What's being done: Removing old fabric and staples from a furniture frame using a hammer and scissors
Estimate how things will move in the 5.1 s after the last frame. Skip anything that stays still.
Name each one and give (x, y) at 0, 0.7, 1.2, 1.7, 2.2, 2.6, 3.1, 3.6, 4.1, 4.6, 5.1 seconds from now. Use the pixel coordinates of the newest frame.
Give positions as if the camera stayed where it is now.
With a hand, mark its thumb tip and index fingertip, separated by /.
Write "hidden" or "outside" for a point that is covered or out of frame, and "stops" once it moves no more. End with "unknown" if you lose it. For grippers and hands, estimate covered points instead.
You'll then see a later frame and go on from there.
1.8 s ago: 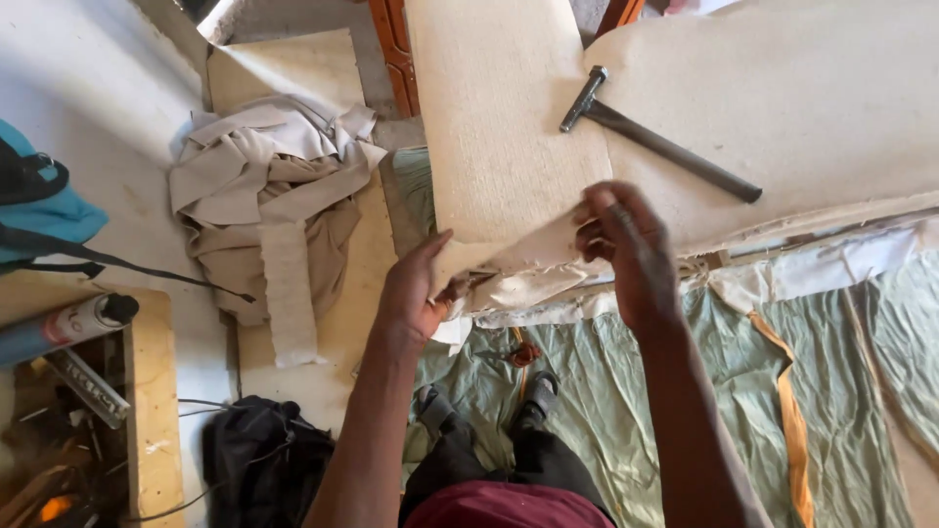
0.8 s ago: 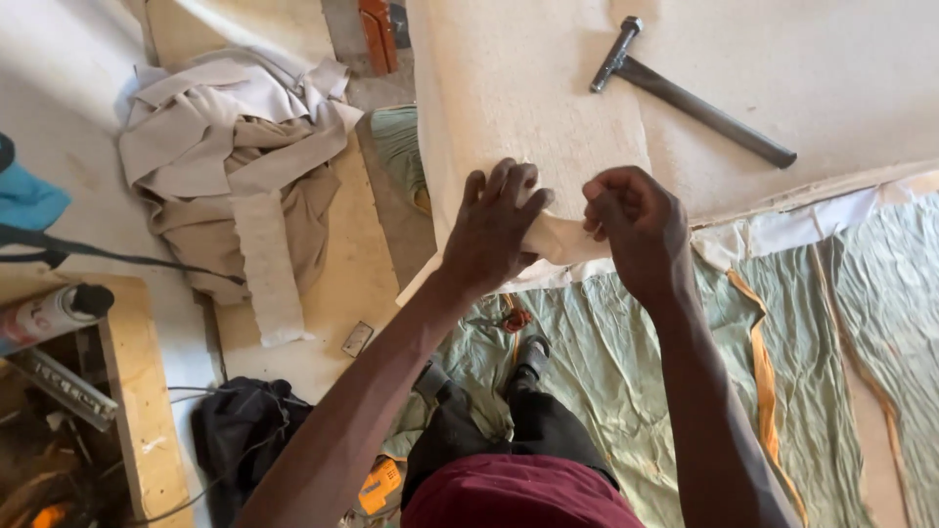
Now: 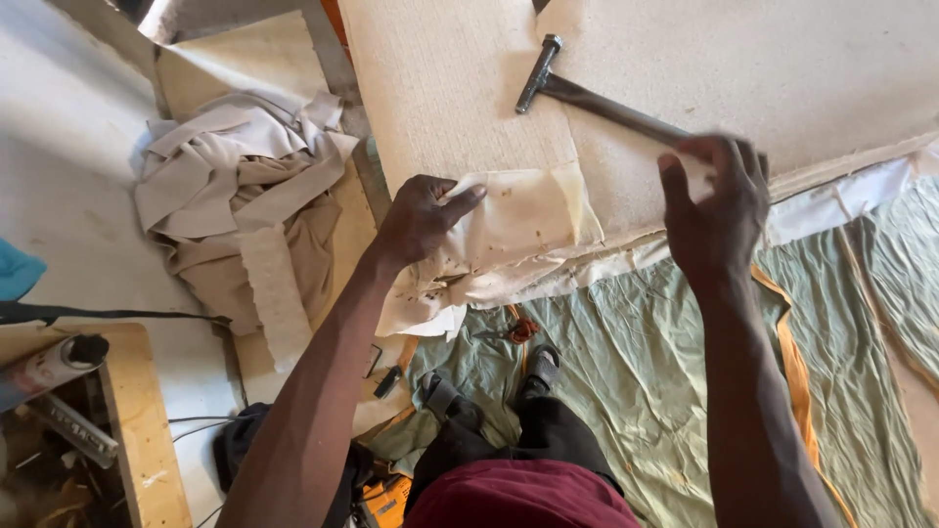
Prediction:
metal hammer: (616, 113) (674, 308) (797, 491) (734, 476) (538, 372) (640, 414) (660, 390) (898, 462) (866, 437) (865, 445) (863, 450)
cream upholstery fabric cover: (491, 154) (499, 212) (511, 207) (500, 203) (515, 180) (521, 164) (525, 142) (552, 174) (550, 166) (555, 165) (547, 155)
left hand: (478, 193)/(454, 228) (523, 364)/(498, 308) (507, 250)/(444, 277) (488, 220)/(489, 186) (494, 191)/(487, 173) (557, 237)/(576, 233) (589, 222)/(575, 227) (575, 260)/(575, 265) (590, 248)/(582, 243) (605, 240)/(593, 246) (600, 231)/(601, 231)
right hand: (660, 161)/(676, 149) (668, 338)/(643, 375) (825, 497)/(775, 500) (695, 450)/(681, 462) (513, 400)/(493, 410) (610, 422)/(614, 451) (635, 401)/(636, 426) (886, 471)/(816, 432) (843, 436)/(782, 420) (841, 446)/(778, 420) (847, 450)/(799, 424)

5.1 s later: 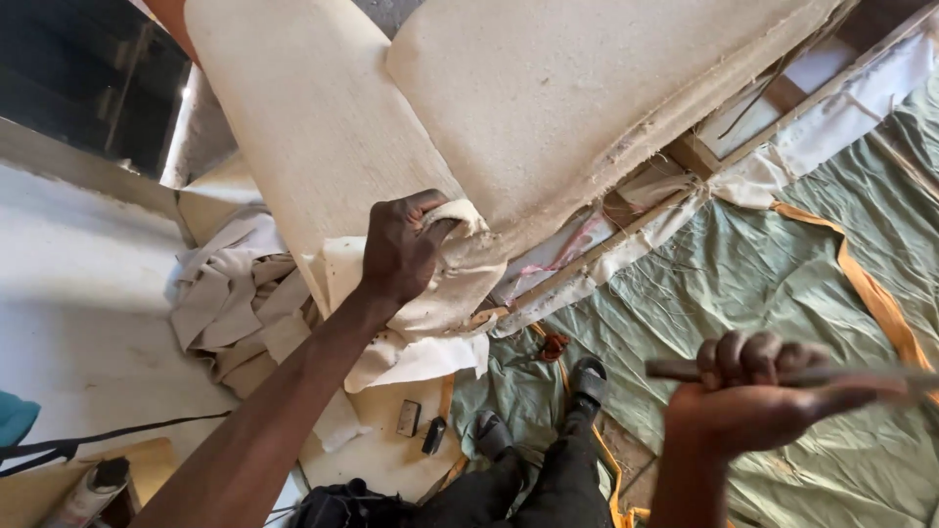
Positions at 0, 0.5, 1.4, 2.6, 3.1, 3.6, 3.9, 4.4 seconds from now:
metal hammer: (829, 377) (832, 359) (601, 327) (407, 375) (490, 181) (506, 136) stops
cream upholstery fabric cover: (374, 169) (371, 163) (315, 152) (308, 174) (281, 177) (312, 167) (335, 168) (337, 171)
left hand: (463, 222)/(467, 222) (458, 218)/(447, 237) (234, 136)/(203, 129) (300, 313)/(306, 310) (305, 271)/(306, 263) (310, 277)/(327, 265) (322, 282)/(334, 286) (318, 279)/(317, 277)
right hand: (805, 383)/(749, 366) (808, 367)/(738, 327) (594, 350)/(578, 407) (380, 423)/(407, 468) (462, 230)/(495, 245) (356, 246)/(364, 204) (435, 308)/(438, 288) (536, 462)/(534, 469)

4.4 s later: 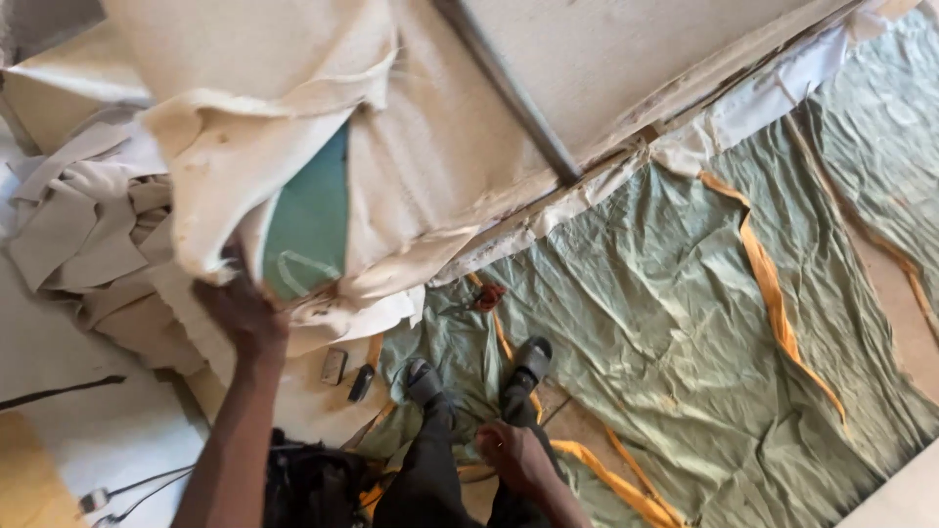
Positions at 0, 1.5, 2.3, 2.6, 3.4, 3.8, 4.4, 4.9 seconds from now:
scissors with orange-wrapped handles: (481, 299) (491, 343) (433, 458) (411, 372) (445, 399) (415, 495) (386, 281) (450, 230)
cream upholstery fabric cover: (264, 95) hidden (286, 155) (262, 181) (228, 188) (203, 202) (222, 254) (265, 243)
right hand: (487, 438)/(483, 444) (483, 353)/(478, 345) (431, 505)/(468, 525) (397, 424)/(426, 396) (442, 424)/(454, 415) (377, 496)/(419, 523) (306, 334)/(373, 317) (380, 260)/(408, 257)

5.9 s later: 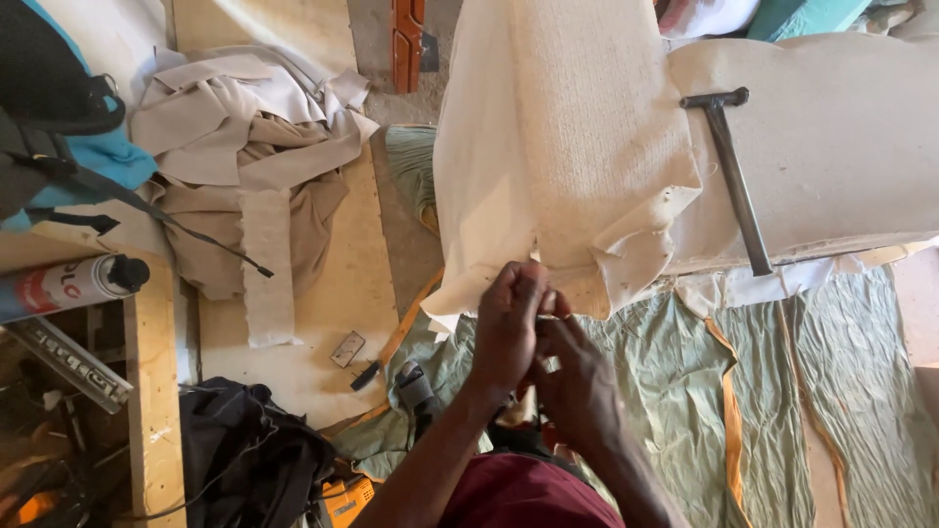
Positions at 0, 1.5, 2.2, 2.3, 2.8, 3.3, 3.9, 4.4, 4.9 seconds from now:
scissors with orange-wrapped handles: (540, 378) (537, 369) (540, 330) (538, 322) (539, 297) (544, 254) (540, 352) (532, 328) (524, 315)
left hand: (543, 275)/(547, 285) (490, 257)/(488, 254) (498, 261)/(489, 263) (499, 262)/(488, 261) (487, 255)/(479, 255) (473, 244)/(465, 244) (526, 247)/(508, 218) (490, 224)/(494, 231) (468, 217)/(471, 233)
right hand: (530, 354)/(532, 328) (547, 411)/(524, 402) (525, 370)/(528, 356) (516, 365)/(531, 357) (527, 340)/(541, 358) (537, 297)/(535, 296) (546, 392)/(527, 399) (519, 357)/(513, 353) (508, 353)/(509, 327)

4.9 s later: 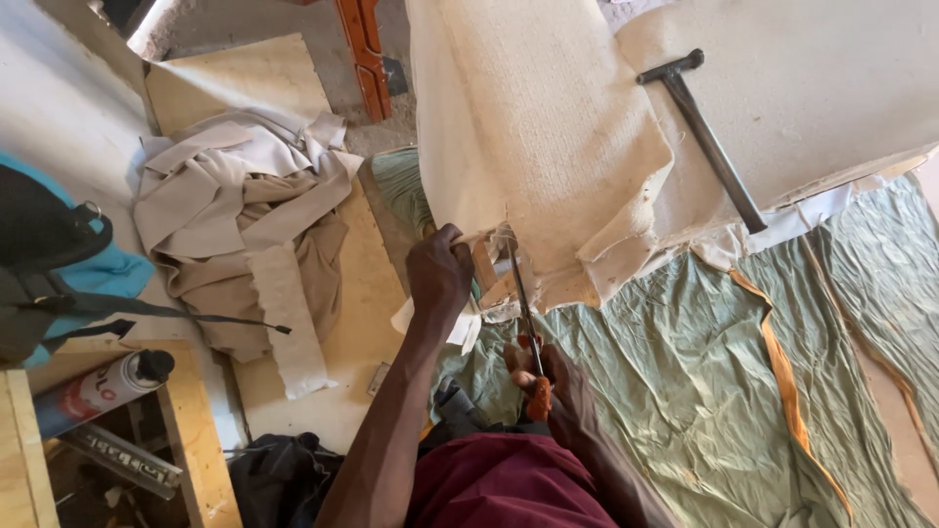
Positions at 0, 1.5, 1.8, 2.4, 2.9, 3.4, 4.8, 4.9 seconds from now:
scissors with orange-wrapped handles: (528, 326) (512, 263) (521, 227) (563, 140) (576, 151) (602, 172) (493, 166) (491, 162)
cream upholstery fabric cover: (550, 161) (549, 153) (554, 157) (545, 113) stops
left hand: (454, 243)/(460, 258) (455, 249)/(458, 255) (404, 245)/(409, 246) (557, 218)/(554, 228) (519, 165)/(531, 202) (558, 156)/(566, 200) (451, 76)/(463, 76) (459, 46)/(483, 30)
right hand: (519, 368)/(517, 339) (503, 312)/(514, 326) (510, 265)/(518, 297) (549, 235)/(565, 201) (600, 181)/(612, 162) (607, 190)/(580, 146) (480, 170)/(460, 198) (478, 164)/(462, 194)

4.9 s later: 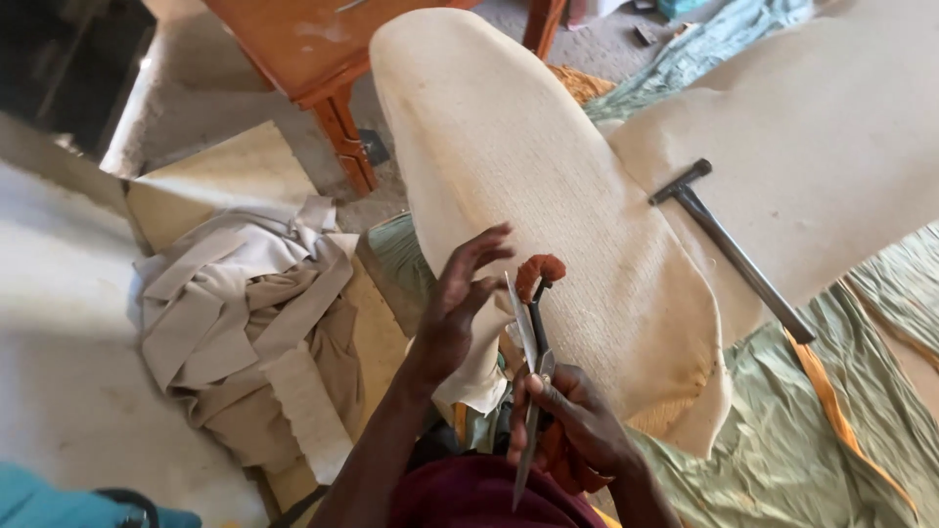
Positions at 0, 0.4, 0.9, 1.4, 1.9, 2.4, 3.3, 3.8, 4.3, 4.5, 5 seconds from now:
scissors with orange-wrapped handles: (540, 370) (567, 362) (641, 314) (633, 259) (628, 268) (639, 282) (645, 283) (645, 279) (596, 297) (604, 290) (619, 287)
left hand: (492, 280)/(508, 242) (533, 281)/(541, 273) (577, 273)/(574, 290) (552, 260)/(562, 275) (555, 292)/(555, 293) (566, 319)/(560, 290) (563, 304)/(530, 276) (570, 316)/(539, 286) (550, 314)/(536, 293) (550, 312)/(537, 293) (551, 316)/(538, 300)
right hand: (529, 379)/(516, 406) (547, 372)/(551, 395) (629, 342)/(628, 342) (551, 286)/(569, 267) (560, 290)/(564, 299) (551, 292)/(552, 306) (536, 273)/(532, 269) (521, 276)/(514, 266) (569, 262)/(570, 252) (608, 275)/(607, 274) (656, 292)/(652, 296)

